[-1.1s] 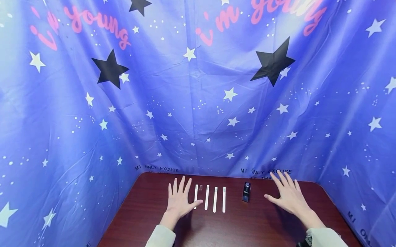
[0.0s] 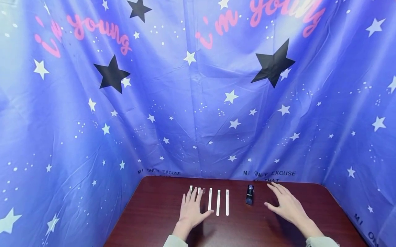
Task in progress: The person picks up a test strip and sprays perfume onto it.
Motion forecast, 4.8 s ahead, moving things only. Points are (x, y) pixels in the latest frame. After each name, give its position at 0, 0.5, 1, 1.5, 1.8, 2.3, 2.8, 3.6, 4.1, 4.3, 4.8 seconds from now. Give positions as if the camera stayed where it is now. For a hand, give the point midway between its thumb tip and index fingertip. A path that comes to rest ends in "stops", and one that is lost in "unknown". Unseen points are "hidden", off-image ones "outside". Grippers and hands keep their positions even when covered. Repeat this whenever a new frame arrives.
white paper test strip: (227, 202) (227, 202) (227, 202) (227, 202) (227, 202) (227, 202) (230, 201) (233, 198) (224, 194) stops
left hand: (211, 201) (215, 206) (222, 211) (230, 217) (232, 216) (230, 215) (228, 215) (230, 212) (226, 210) (224, 210) (222, 211)
right hand: (270, 195) (268, 198) (266, 202) (264, 205) (264, 207) (267, 207) (266, 206) (258, 198) (257, 194) stops

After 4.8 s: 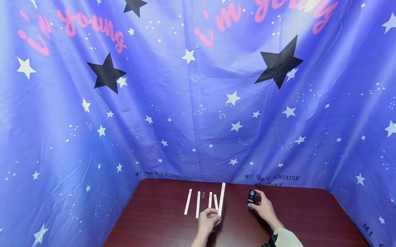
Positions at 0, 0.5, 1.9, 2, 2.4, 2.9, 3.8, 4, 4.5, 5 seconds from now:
white paper test strip: (222, 200) (220, 200) (225, 202) (225, 202) (229, 201) (233, 202) (236, 202) (235, 201) (232, 201) (230, 201)
dark perfume spray bottle: (252, 200) (252, 202) (253, 204) (252, 204) (248, 202) (243, 200) (245, 197) (245, 197) (246, 202) (250, 206)
left hand: (222, 218) (222, 217) (225, 220) (226, 220) (230, 221) (235, 222) (237, 222) (237, 221) (234, 221) (232, 221)
right hand: (256, 199) (256, 200) (260, 194) (258, 194) (252, 194) (247, 191) (249, 189) (250, 189) (252, 192) (254, 196)

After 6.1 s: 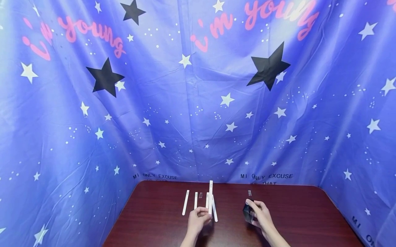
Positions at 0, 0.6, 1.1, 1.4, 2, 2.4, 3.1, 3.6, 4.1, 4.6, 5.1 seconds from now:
white paper test strip: (210, 197) (191, 194) (171, 194) (161, 198) (154, 209) stops
dark perfume spray bottle: (249, 213) (249, 214) (250, 216) (250, 219) (250, 221) (250, 222) (251, 223) stops
left hand: (213, 216) (192, 211) (170, 207) (160, 212) (152, 223) (149, 224) (159, 216) (175, 211) (197, 213) (215, 218) (219, 222)
right hand: (253, 203) (254, 204) (255, 206) (255, 208) (255, 210) (255, 211) (256, 212) stops

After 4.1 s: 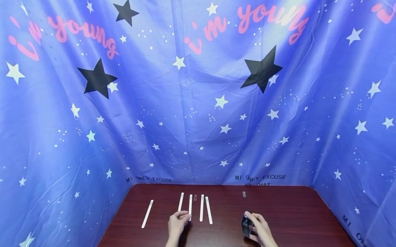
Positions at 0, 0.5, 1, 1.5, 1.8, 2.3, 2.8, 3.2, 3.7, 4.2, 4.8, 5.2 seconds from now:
white paper test strip: (209, 210) (209, 210) (209, 210) (214, 209) (219, 213) (219, 212) (217, 204) (222, 204) (226, 204) (228, 205) stops
dark perfume spray bottle: (246, 226) (246, 226) (246, 228) (248, 229) (248, 229) (247, 228) (243, 217) (239, 211) (237, 206) (236, 202) stops
left hand: (191, 216) (210, 221) (214, 224) (211, 224) (211, 225) (211, 225) (219, 225) (223, 226) (229, 226) (232, 227) stops
right hand: (252, 215) (252, 216) (252, 216) (253, 218) (253, 218) (252, 217) (249, 207) (245, 202) (243, 197) (240, 194) stops

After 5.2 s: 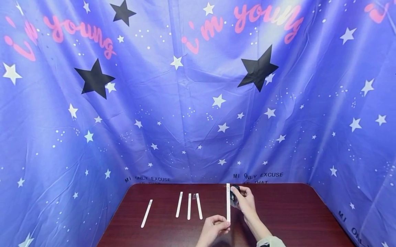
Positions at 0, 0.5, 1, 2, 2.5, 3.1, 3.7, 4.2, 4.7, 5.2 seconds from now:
white paper test strip: (228, 203) (227, 202) (224, 202) (208, 200) (196, 198) (175, 196) (159, 201) (155, 206) (154, 209) (154, 211)
dark perfume spray bottle: (235, 198) (234, 198) (235, 201) (240, 215) (241, 219) (241, 221) (240, 222) (241, 223) stops
left hand: (232, 226) (231, 226) (228, 225) (213, 221) (200, 217) (180, 214) (163, 218) (156, 223) (154, 224) (151, 227)
right hand: (238, 190) (239, 190) (240, 195) (245, 206) (246, 209) (247, 211) (246, 212) stops

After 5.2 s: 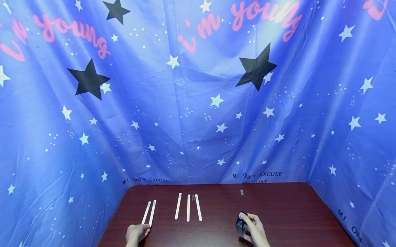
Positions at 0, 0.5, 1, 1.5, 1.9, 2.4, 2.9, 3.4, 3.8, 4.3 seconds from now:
left hand: (150, 230) (149, 232) (148, 232) (153, 226) (159, 224) (173, 221) (191, 220) (202, 220) stops

